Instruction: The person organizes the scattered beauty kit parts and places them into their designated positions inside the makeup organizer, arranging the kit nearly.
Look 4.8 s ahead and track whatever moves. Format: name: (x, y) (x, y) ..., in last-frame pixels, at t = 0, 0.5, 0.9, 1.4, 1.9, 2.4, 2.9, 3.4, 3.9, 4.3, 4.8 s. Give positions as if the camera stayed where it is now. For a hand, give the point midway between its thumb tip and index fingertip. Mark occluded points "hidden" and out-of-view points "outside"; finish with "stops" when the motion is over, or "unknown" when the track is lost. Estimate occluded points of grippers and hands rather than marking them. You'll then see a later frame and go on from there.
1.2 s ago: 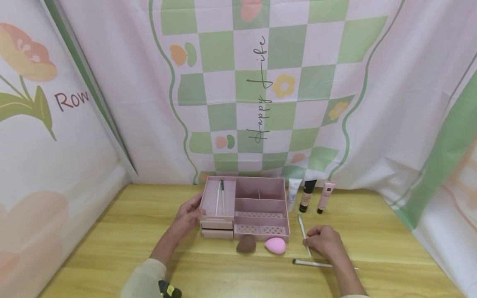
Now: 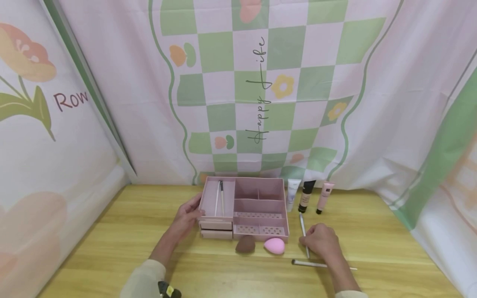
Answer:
slim white cosmetic pencil: (304, 236) (305, 234) (305, 234) (305, 231) (302, 229) (299, 224) (294, 221) (287, 217) (277, 213) (270, 211) (262, 208)
right hand: (313, 241) (315, 239) (316, 239) (316, 238) (313, 234) (310, 230) (304, 225) (297, 223) (288, 219) (281, 217) (272, 214)

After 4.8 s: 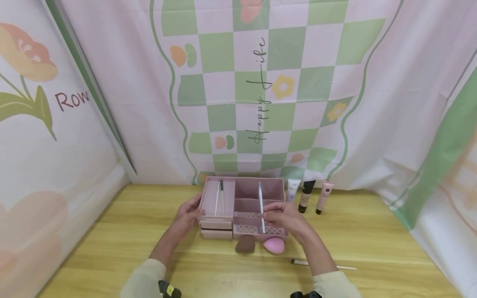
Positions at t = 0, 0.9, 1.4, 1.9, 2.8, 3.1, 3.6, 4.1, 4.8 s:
slim white cosmetic pencil: (262, 208) (247, 201) (237, 197) (232, 194) (229, 198) (229, 198) stops
right hand: (272, 214) (258, 207) (248, 201) (242, 200) (239, 198) (239, 198) (239, 198) (240, 197) (254, 197)

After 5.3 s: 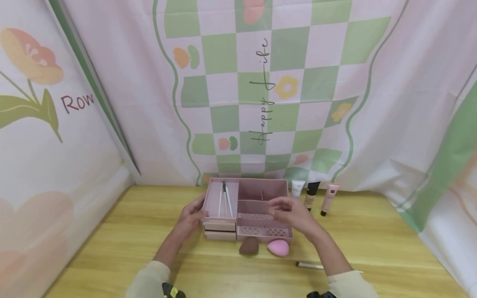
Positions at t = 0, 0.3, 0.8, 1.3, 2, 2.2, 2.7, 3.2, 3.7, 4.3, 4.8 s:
white makeup brush with brown bristles: (319, 267) (319, 267) (319, 267) (319, 267) (325, 267) (326, 269) (325, 270) (321, 265) (316, 260) (309, 248) (293, 231)
right hand: (279, 209) (295, 220) (325, 239) (336, 263) (336, 271) (337, 272) (337, 271) (337, 267) (334, 265) (325, 252) (308, 237)

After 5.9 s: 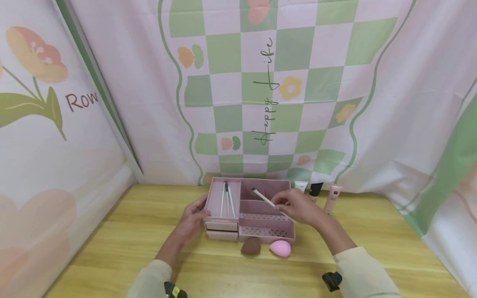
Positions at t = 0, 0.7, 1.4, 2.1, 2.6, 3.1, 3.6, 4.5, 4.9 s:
white makeup brush with brown bristles: (276, 208) (268, 205) (269, 212) (265, 215) (264, 218) stops
right hand: (284, 208) (275, 205) (277, 213) (274, 217) (274, 217) (274, 216) (274, 216) (265, 242) (262, 247)

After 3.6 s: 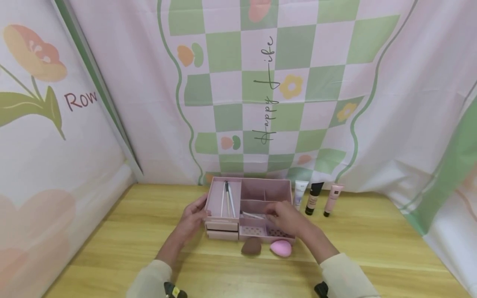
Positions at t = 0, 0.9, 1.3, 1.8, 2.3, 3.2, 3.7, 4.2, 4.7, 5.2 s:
brown makeup sponge: (252, 246) (252, 246) (251, 246) (252, 246) (252, 245) (255, 232) (254, 225) (254, 228) stops
right hand: (275, 216) (265, 242) (263, 247) (263, 249) (265, 248) (268, 233) stops

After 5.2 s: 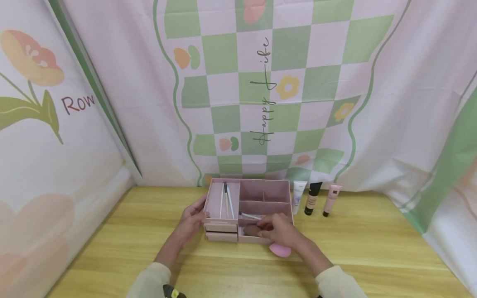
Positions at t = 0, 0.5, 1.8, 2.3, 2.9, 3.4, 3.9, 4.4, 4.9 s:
pink makeup sponge: (279, 249) (279, 249) (280, 249) (280, 249) (281, 248) (278, 245) (277, 232) (273, 227) (274, 229)
right hand: (268, 230) (274, 228) (293, 248) (292, 252) (293, 252) (291, 249) (291, 235) (287, 231) (287, 232)

